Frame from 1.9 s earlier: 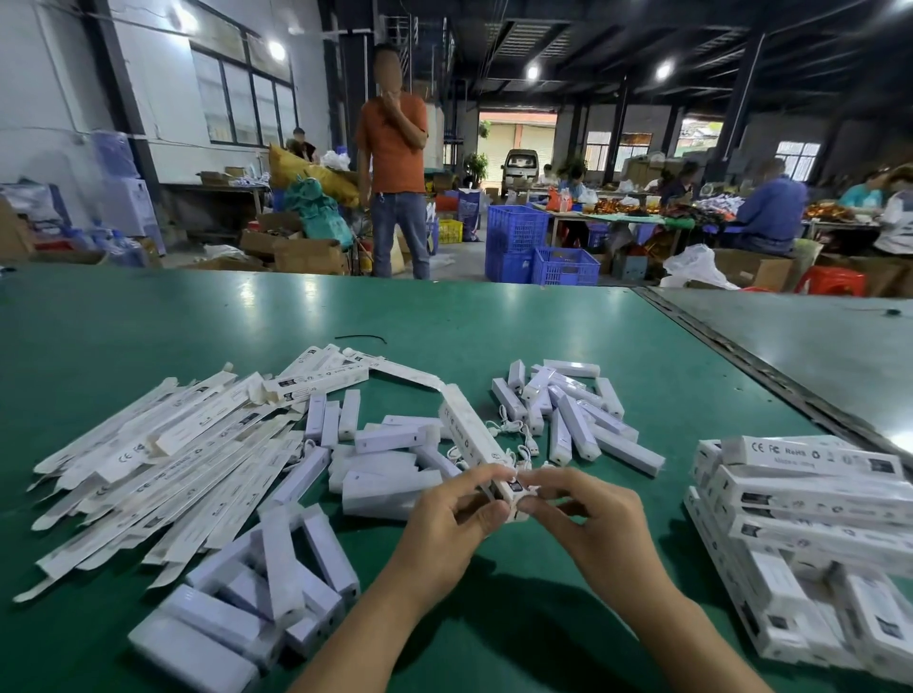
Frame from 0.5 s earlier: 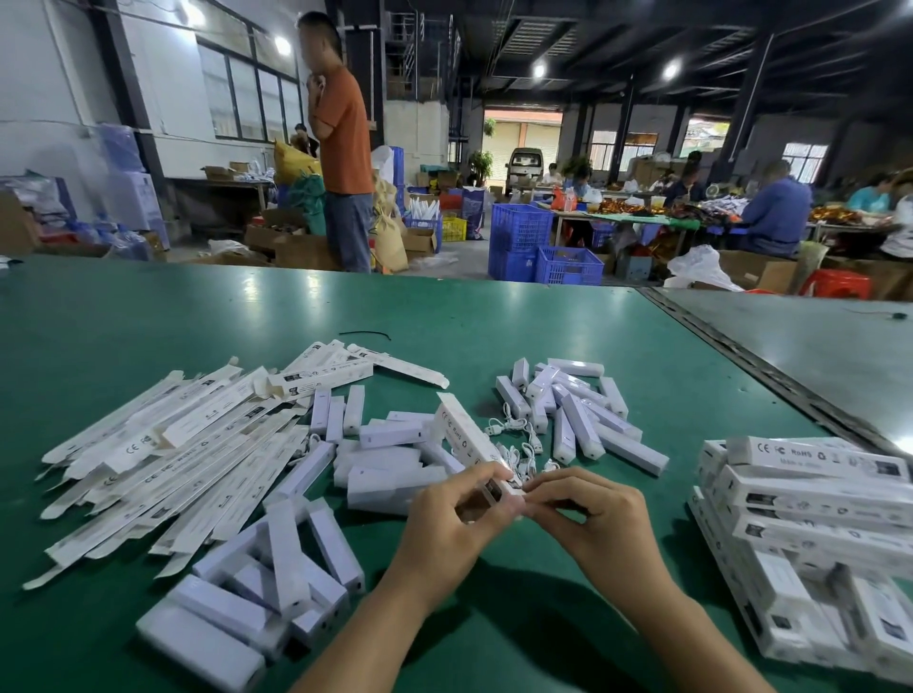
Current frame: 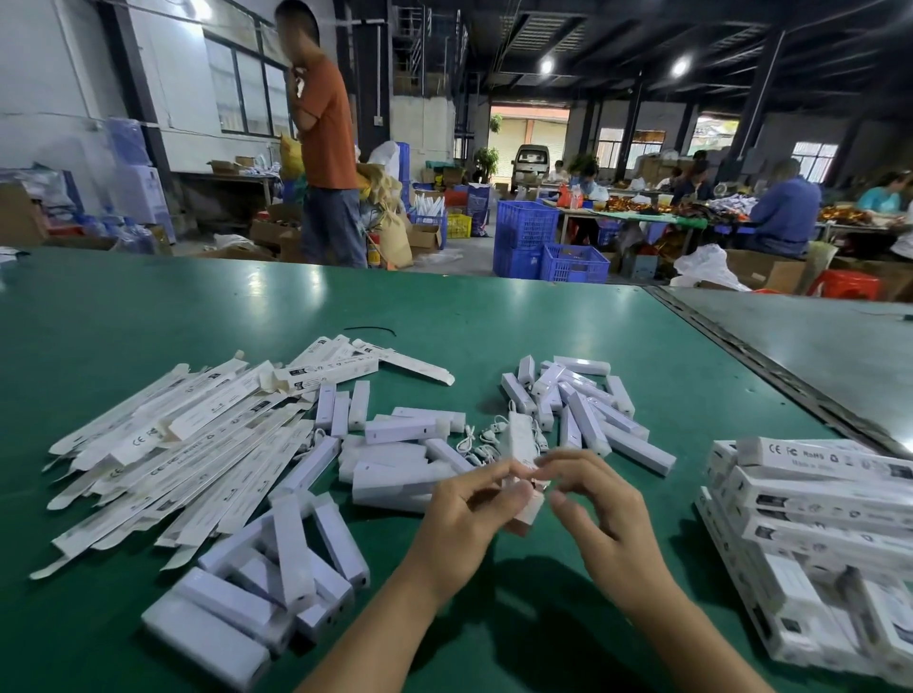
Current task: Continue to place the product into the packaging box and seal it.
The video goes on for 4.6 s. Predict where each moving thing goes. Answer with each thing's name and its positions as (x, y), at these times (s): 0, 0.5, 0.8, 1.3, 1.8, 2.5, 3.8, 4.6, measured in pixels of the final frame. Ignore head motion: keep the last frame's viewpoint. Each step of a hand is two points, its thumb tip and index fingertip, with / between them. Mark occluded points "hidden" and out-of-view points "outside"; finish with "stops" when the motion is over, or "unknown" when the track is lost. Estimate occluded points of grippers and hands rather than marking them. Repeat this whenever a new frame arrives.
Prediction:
long white printed packaging box: (524, 466) (487, 465) (366, 419) (353, 421) (353, 425) (366, 426) (422, 440) (408, 442)
white rectangular light bar: (401, 476) (401, 476) (401, 476) (408, 473) (514, 431) (503, 449) hidden hidden
small coiled white cable: hidden hidden hidden (539, 483) (539, 483) (539, 483) hidden (536, 511)
left hand: (539, 484)/(544, 485) (513, 472)/(515, 461) (384, 408)/(383, 405) (348, 405)/(341, 418) (358, 408)/(344, 408) (377, 412)/(367, 411) (446, 431)/(428, 423) (423, 429)/(407, 424)
right hand: (545, 493)/(531, 477) (519, 497)/(507, 470) (497, 500)/(491, 482) (428, 483)/(422, 454) (549, 440)/(547, 429) (550, 441)/(528, 465) (561, 430)/(521, 460) (538, 501)/(539, 493)

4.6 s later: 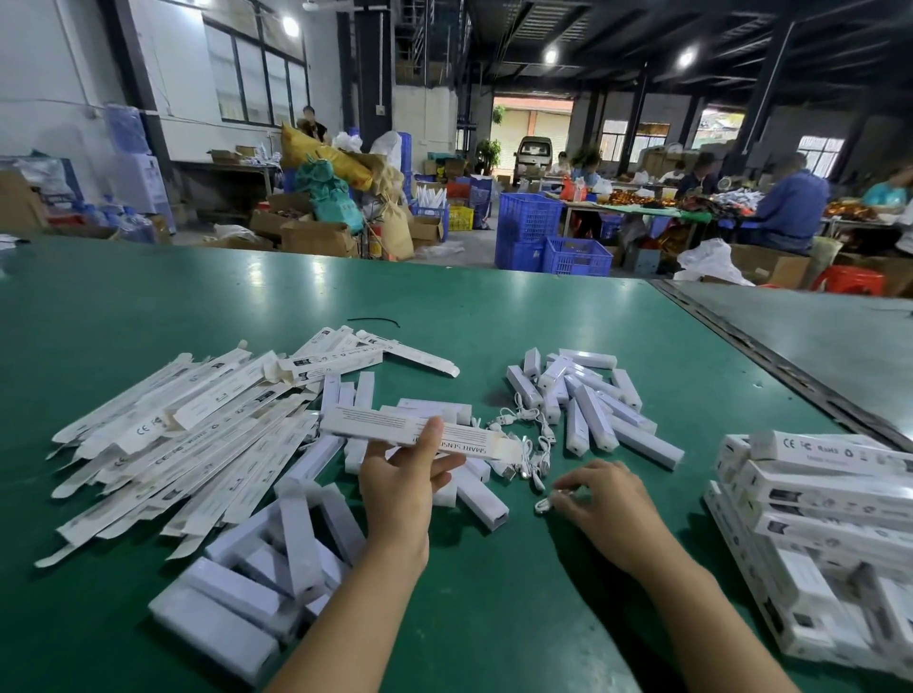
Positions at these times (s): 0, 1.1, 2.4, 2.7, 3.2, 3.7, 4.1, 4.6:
long white printed packaging box: (417, 433) (413, 433) (434, 435) (433, 435) (460, 442) (484, 430) (473, 423) (482, 424)
small coiled white cable: (546, 503) (522, 455) (517, 467) (512, 469) hidden hidden hidden hidden
left hand: (432, 420)/(416, 415) (429, 417)/(413, 412) (454, 425)/(441, 433) (449, 423)/(442, 434) (473, 432)/(456, 434) (538, 473)/(506, 408) (491, 444)/(480, 401) (496, 450)/(506, 424)
right hand: (546, 494)/(547, 486) (534, 454)/(525, 470) (517, 471)/(521, 444) (514, 480)/(518, 442) (508, 485)/(517, 486) (530, 465)/(546, 481) (502, 496)/(502, 462) (506, 476)/(510, 453)

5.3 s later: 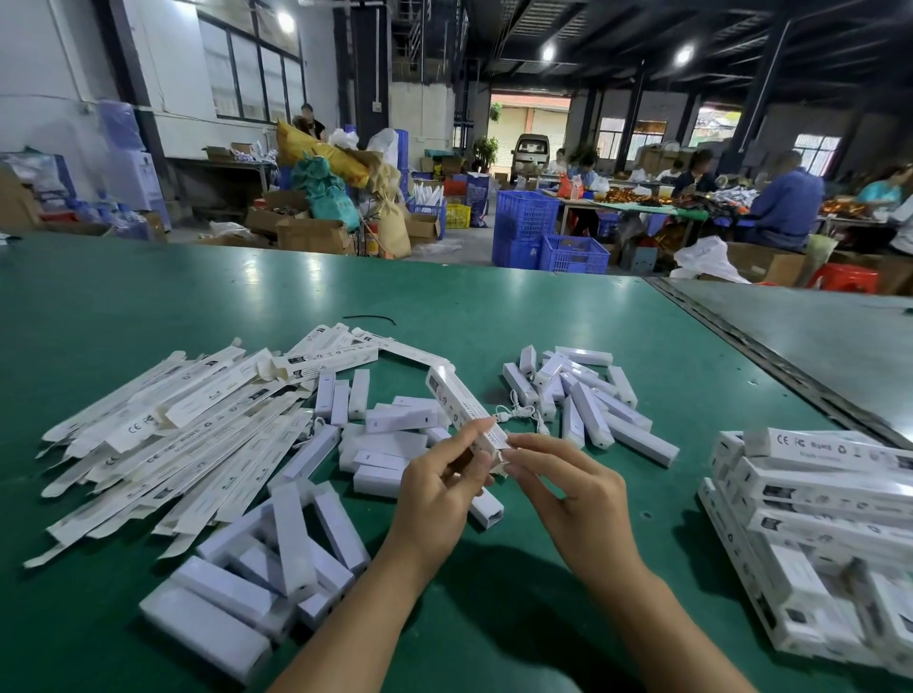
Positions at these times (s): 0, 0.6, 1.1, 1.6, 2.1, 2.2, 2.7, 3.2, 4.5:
long white printed packaging box: (469, 414) (491, 416) (549, 398) (815, 449) stops
left hand: (490, 447)/(498, 414) (510, 459)/(517, 445) (534, 477)/(520, 408) (495, 472)/(475, 414) (480, 469)/(465, 419) (478, 470)/(465, 421) (460, 465)/(434, 434) (451, 429)/(431, 409) (417, 339)/(431, 329)
right hand: (514, 466)/(509, 452) (501, 475)/(524, 437) (514, 449)/(505, 436) (726, 431)/(697, 427) (717, 421)/(709, 430) (745, 419)/(721, 428) (628, 438)/(617, 430) (576, 447)/(567, 446) (529, 448)/(523, 471)

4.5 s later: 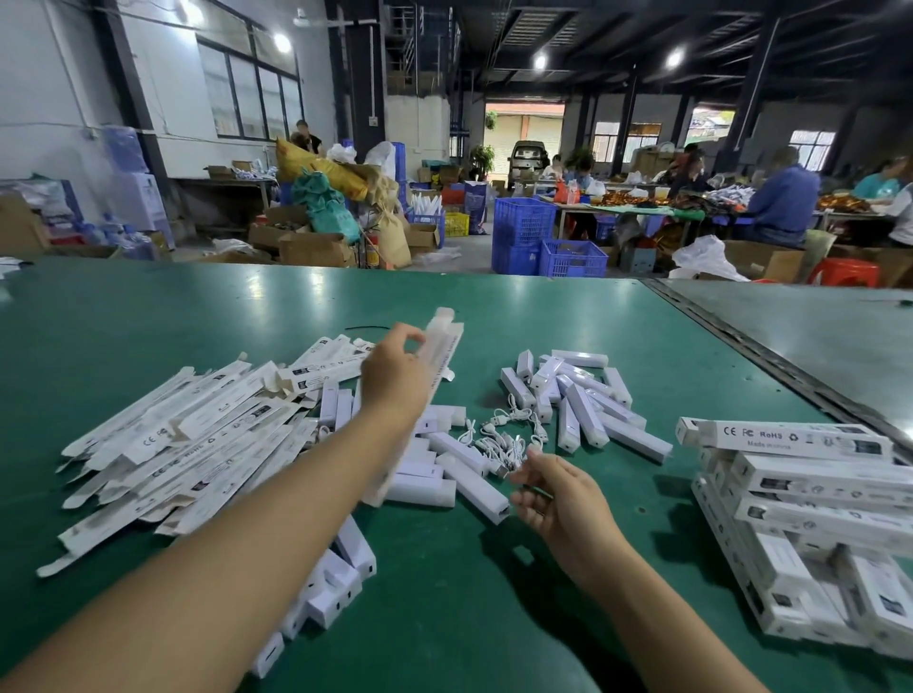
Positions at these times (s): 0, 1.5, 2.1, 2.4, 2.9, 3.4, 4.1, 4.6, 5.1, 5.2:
long white printed packaging box: (414, 407) (509, 410) (485, 406) (485, 410) (481, 407) (481, 409) (476, 411) (485, 410) (509, 430) (505, 429)
left hand: (414, 347)/(427, 337) (515, 453)/(494, 399) (512, 466)/(507, 414) (522, 478)/(511, 432) (515, 471)/(509, 435) (496, 456)/(506, 436) (492, 460)/(508, 433) (512, 468)/(516, 442) (497, 444)/(492, 435) (478, 438)/(476, 431)
right hand: (523, 448)/(518, 470) (522, 447)/(536, 454) (541, 476)/(516, 428) (531, 471)/(516, 434) (517, 484)/(518, 489) (505, 479)/(508, 466) (515, 474)/(513, 462) (510, 475)/(522, 438) (538, 471)/(541, 411) (528, 466)/(552, 404)

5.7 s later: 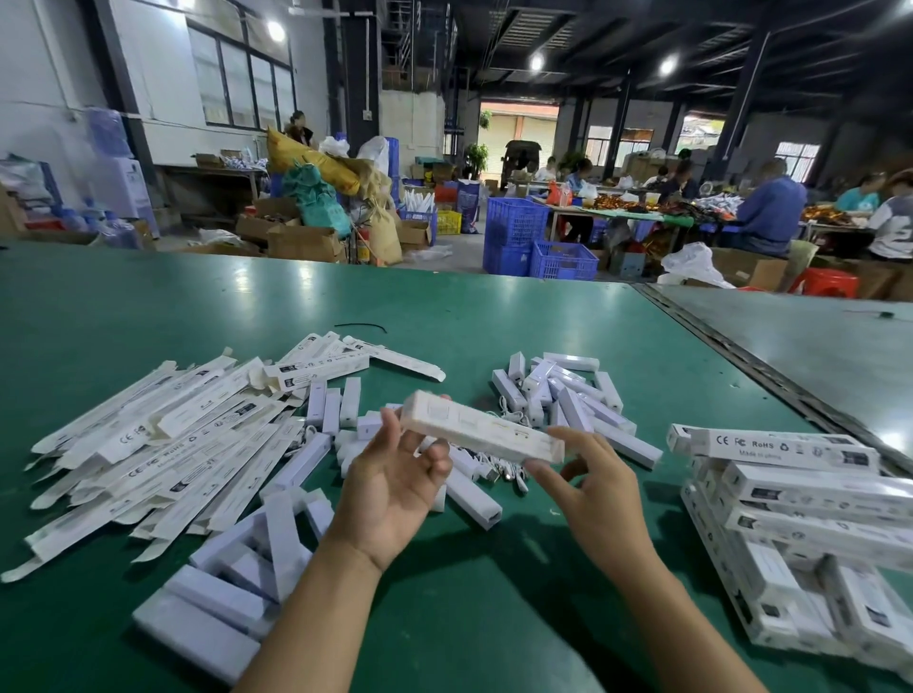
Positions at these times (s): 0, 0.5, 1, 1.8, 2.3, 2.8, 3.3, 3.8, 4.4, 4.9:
long white printed packaging box: (482, 430) (357, 412) (308, 437) (306, 448) (306, 444) (338, 432) (353, 430) (354, 428) (380, 428) (393, 441)
white rectangular light bar: (469, 494) (469, 494) (467, 466) (472, 408) (451, 395) stops
white rectangular light bar: (375, 488) (375, 488) (375, 488) (375, 488) (392, 503) (483, 466) (490, 457) (482, 462) (499, 467) (494, 457)
left hand: (404, 416)/(444, 402) (369, 402)/(374, 407) (310, 420)/(325, 435) (308, 429)/(323, 450) (307, 421)/(324, 444) (341, 419)/(355, 431) (364, 418)/(374, 427) (372, 418)/(373, 426) (406, 423)/(396, 435) (437, 438)/(420, 427)
right hand: (527, 464)/(542, 430) (479, 493)/(476, 469) (508, 477)/(513, 474) (493, 410)/(497, 407) (420, 509)/(425, 492) (522, 472)/(511, 462) (525, 462)/(515, 453) (514, 469)/(507, 462) (525, 462)/(524, 455) (524, 456)/(525, 457)

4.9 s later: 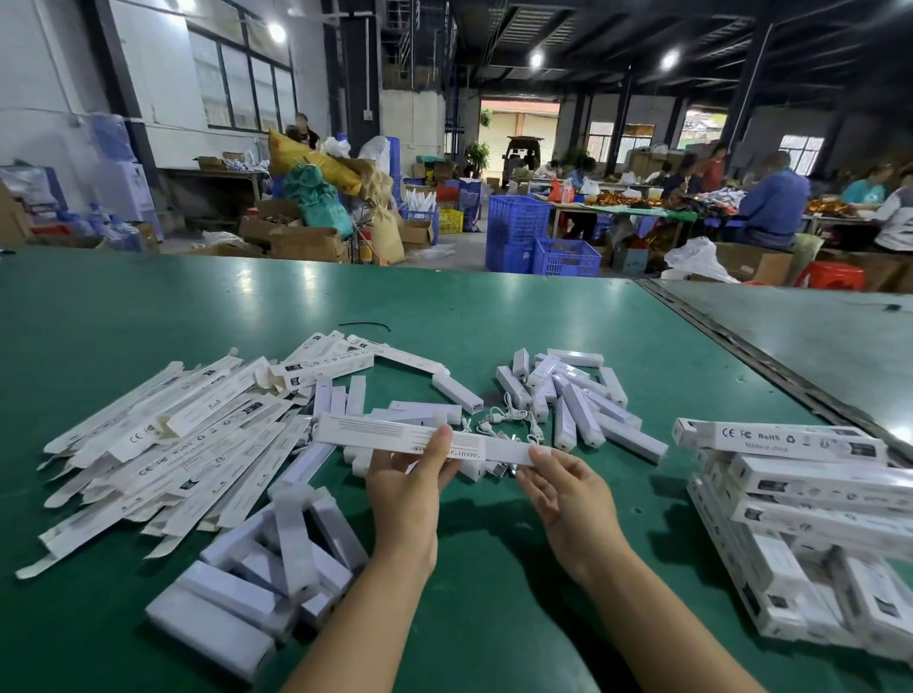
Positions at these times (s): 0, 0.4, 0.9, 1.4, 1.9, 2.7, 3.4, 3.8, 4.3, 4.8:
long white printed packaging box: (399, 437) (417, 439) (421, 439) (428, 439) (422, 442) (412, 437) (378, 440) stops
small coiled white cable: hidden hidden hidden hidden hidden hidden (499, 490) (496, 519) (503, 522) (509, 509)
left hand: (443, 433)/(426, 423) (457, 437)/(439, 426) (451, 441)/(437, 418) (458, 448)/(446, 421) (445, 438)/(437, 425) (447, 430)/(438, 421) (402, 421)/(394, 430) (404, 423)/(396, 436) stops
right hand: (530, 451)/(531, 452) (519, 445)/(510, 471) (509, 452)/(507, 450) (516, 470)/(509, 446) (517, 470)/(527, 433) (518, 469)/(512, 419) (509, 499)/(500, 461) (499, 546)/(471, 482) (502, 557)/(481, 503) (499, 544)/(503, 494)

